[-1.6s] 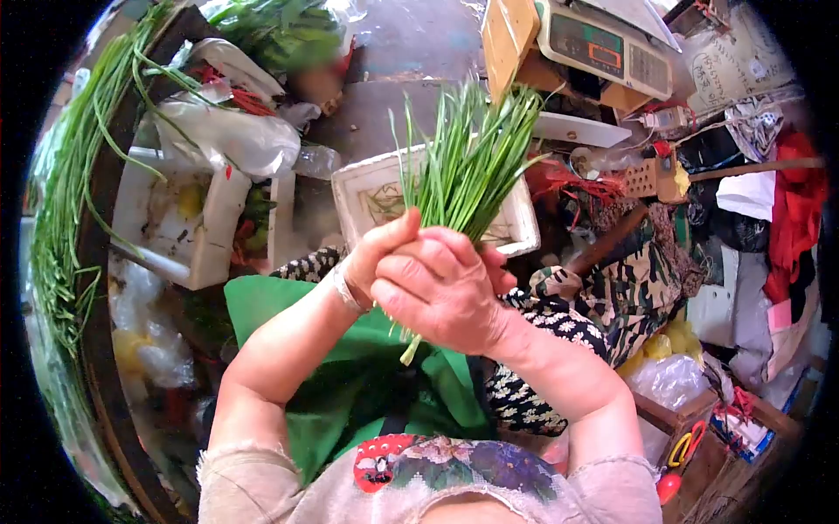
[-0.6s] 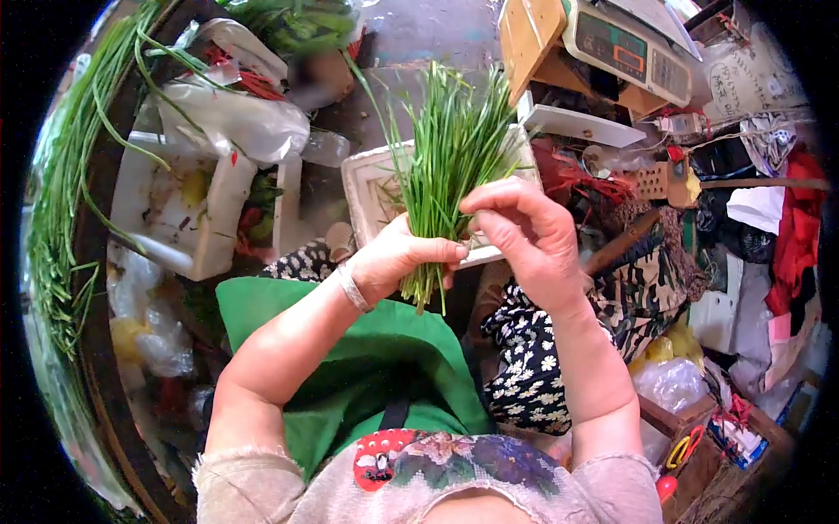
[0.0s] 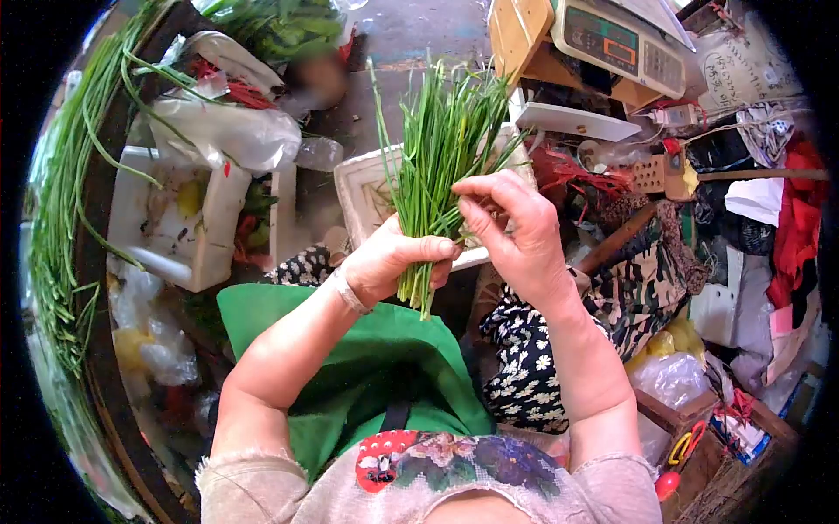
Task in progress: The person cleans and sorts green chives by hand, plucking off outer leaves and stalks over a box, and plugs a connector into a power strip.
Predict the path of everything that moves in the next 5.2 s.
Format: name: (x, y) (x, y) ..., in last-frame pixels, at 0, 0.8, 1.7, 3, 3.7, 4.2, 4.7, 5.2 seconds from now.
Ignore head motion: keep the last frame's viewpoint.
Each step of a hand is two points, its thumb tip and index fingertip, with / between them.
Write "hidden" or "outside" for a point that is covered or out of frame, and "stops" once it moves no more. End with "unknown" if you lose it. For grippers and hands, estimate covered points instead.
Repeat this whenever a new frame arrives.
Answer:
bunch of green chives: (439, 177) (433, 181) (435, 175) (393, 102) (444, 90) (481, 96) (595, 93) (618, 123)
white power strip: (678, 115) (678, 115) (678, 115) (678, 115) (678, 115) (674, 125) (655, 163) (648, 168)
red plug with white cord: (673, 145) (673, 145) (673, 145) (673, 145) (673, 145) (665, 147) (650, 193) (648, 206)
left hand: (454, 248)/(456, 234) (454, 234)/(460, 215) (457, 243)/(455, 223) (408, 157)/(410, 163) (447, 156)/(446, 153) (494, 181)/(490, 172) (593, 154)/(597, 142) (621, 178)/(621, 163)
right hand: (470, 208)/(471, 190) (482, 185)/(481, 185) (511, 153)/(501, 143) (519, 194)/(526, 192) (712, 115)/(722, 121) (690, 121)/(689, 120) (683, 158)/(676, 152) (668, 192)/(673, 176)

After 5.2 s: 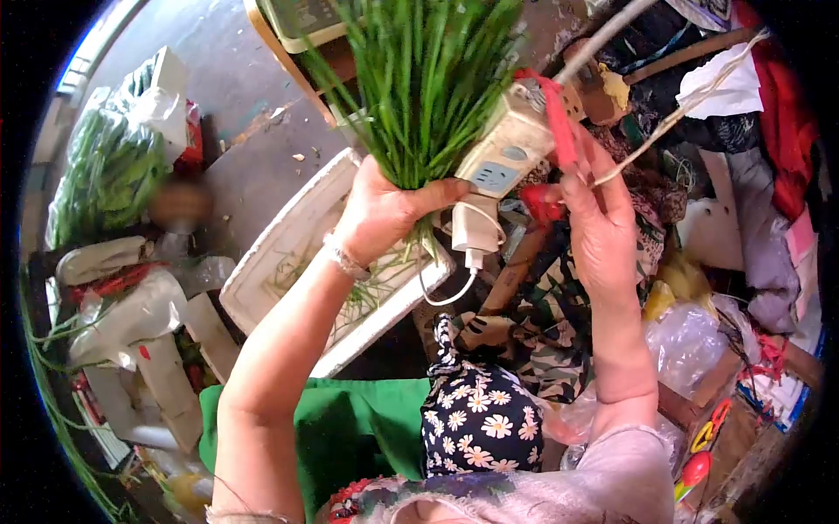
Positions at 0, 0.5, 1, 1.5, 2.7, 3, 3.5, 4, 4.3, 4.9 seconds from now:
bunch of green chives: (419, 98) (391, 129) (399, 142) (412, 142) (218, 395) (177, 384) (179, 406) (182, 399) (189, 395) (209, 391)
white power strip: (507, 147) (488, 170) (504, 175) (510, 182) (541, 63) stops
red plug with white cord: (541, 202) (550, 276) (537, 238) (527, 244) (581, 43) stops
left hand: (465, 190)/(459, 159) (450, 225)/(442, 184) (465, 234)/(453, 198) (470, 244)/(456, 212) (284, 454)/(284, 417) (253, 445)/(230, 405) (228, 450)/(221, 422) (231, 439)/(226, 416) (224, 434)/(232, 400) (247, 435)/(252, 403)
right hand: (565, 170)/(568, 127) (570, 264)/(559, 256) (535, 278)/(561, 230) (527, 274)/(549, 236) (331, 422)/(338, 411) (209, 429)/(223, 421) (227, 433)/(225, 424) (226, 443)/(233, 434) (276, 403)/(290, 390) (246, 412)/(258, 410)

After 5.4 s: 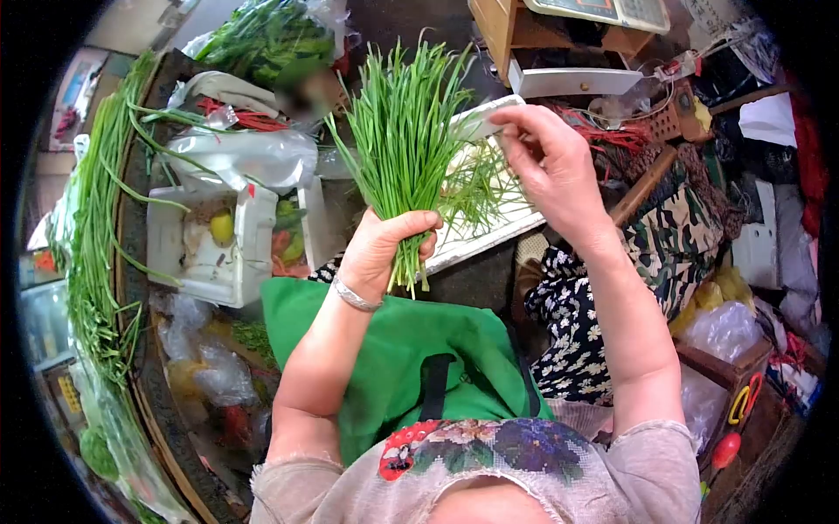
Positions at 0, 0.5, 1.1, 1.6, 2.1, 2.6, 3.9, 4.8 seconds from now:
bunch of green chives: (404, 157) (417, 160) (408, 157) (417, 158) (411, 157) (424, 159) (435, 137) (436, 151)
left hand: (433, 215)/(432, 200) (437, 202)/(440, 195) (436, 208)/(433, 195) (449, 218)/(444, 200) (440, 211)/(436, 192) (450, 220)/(444, 204) (468, 238)/(461, 197) (439, 200)/(462, 193)
right hand: (502, 146)/(500, 135) (490, 160)/(494, 152) (516, 142)/(519, 138) (484, 157)/(484, 150) (493, 175)/(497, 167) (493, 148)/(486, 139) (438, 205)/(436, 169) (476, 180)/(462, 155)

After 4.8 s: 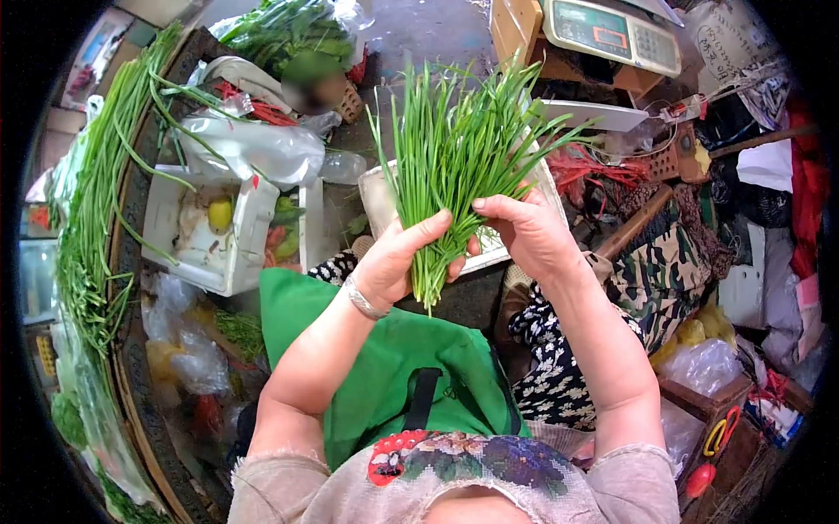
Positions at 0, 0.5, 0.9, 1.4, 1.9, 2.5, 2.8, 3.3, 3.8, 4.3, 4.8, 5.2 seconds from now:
bunch of green chives: (448, 168) (437, 163) (422, 167) (422, 168) (419, 167) (428, 170) (427, 170) (416, 166) (415, 166) (441, 170) (429, 167) (442, 170)
left hand: (446, 214)/(467, 210) (450, 230)/(446, 201) (447, 222)/(439, 194) (451, 215)/(434, 183) (444, 217)/(435, 188) (457, 225)/(446, 186) (445, 216)/(443, 187) (433, 220)/(429, 185) (429, 219)/(422, 186) (454, 235)/(451, 200) (446, 218)/(436, 185) (458, 224)/(455, 192)
right hand: (483, 199)/(472, 174) (464, 200)/(463, 169) (494, 181)/(490, 162) (482, 194)/(480, 179) (477, 195)/(480, 187) (466, 204)/(471, 208) (470, 204)/(471, 202) (456, 223)/(460, 219) (511, 189)/(519, 186) (484, 188)/(494, 177) (492, 194)/(488, 182) (506, 185)/(503, 172)

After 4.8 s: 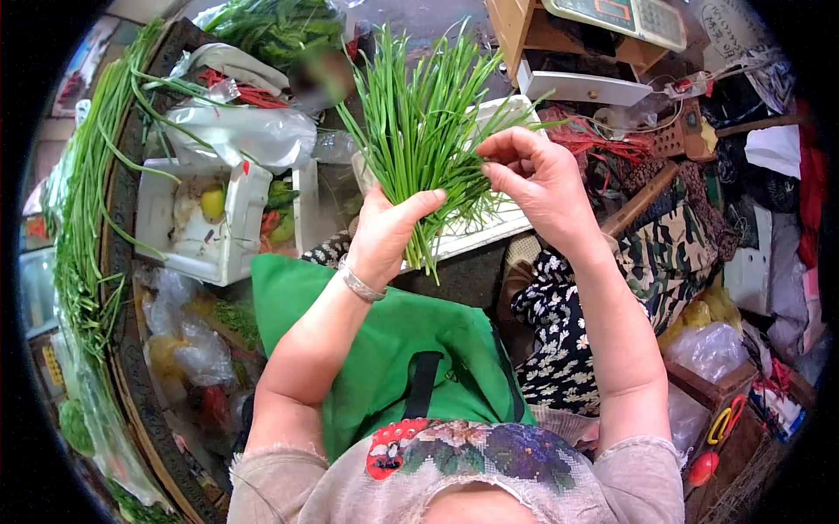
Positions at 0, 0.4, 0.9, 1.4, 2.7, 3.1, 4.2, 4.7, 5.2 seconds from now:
bunch of green chives: (419, 141) (433, 144) (448, 152) (433, 151) (398, 144) (419, 149) (430, 152) (452, 151) (428, 147)
left hand: (439, 195)/(429, 160) (453, 201)/(449, 167) (462, 219)/(464, 189) (450, 209)/(453, 180) (419, 188)/(413, 163) (437, 196)/(429, 166) (442, 196)/(441, 179) (449, 198)/(448, 183) (434, 182)/(433, 174)
right hand: (489, 169)/(484, 155) (504, 158)/(499, 144) (485, 167)/(488, 128) (472, 182)/(478, 171) (520, 149)/(523, 132) (476, 170)/(481, 140) (542, 133)/(541, 123) (525, 117)/(522, 128) (535, 116)/(528, 121)

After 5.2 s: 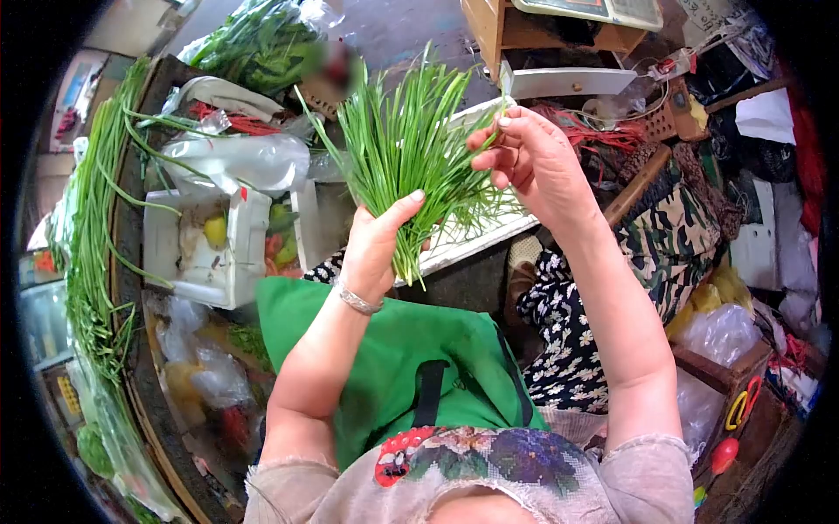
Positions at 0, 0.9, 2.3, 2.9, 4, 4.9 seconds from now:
bunch of green chives: (406, 160) (411, 162) (411, 162) (384, 162) (448, 172) (436, 171)
left hand: (415, 194)/(416, 185) (426, 202)/(418, 176) (430, 212)/(426, 188) (402, 194)/(401, 178) (473, 227)/(471, 203) (450, 218)/(445, 191)
right hand: (503, 117)/(497, 123) (475, 152)/(477, 130) (497, 137)/(498, 130) (504, 165)/(514, 155) (449, 181)/(450, 178) (511, 126)/(510, 106)

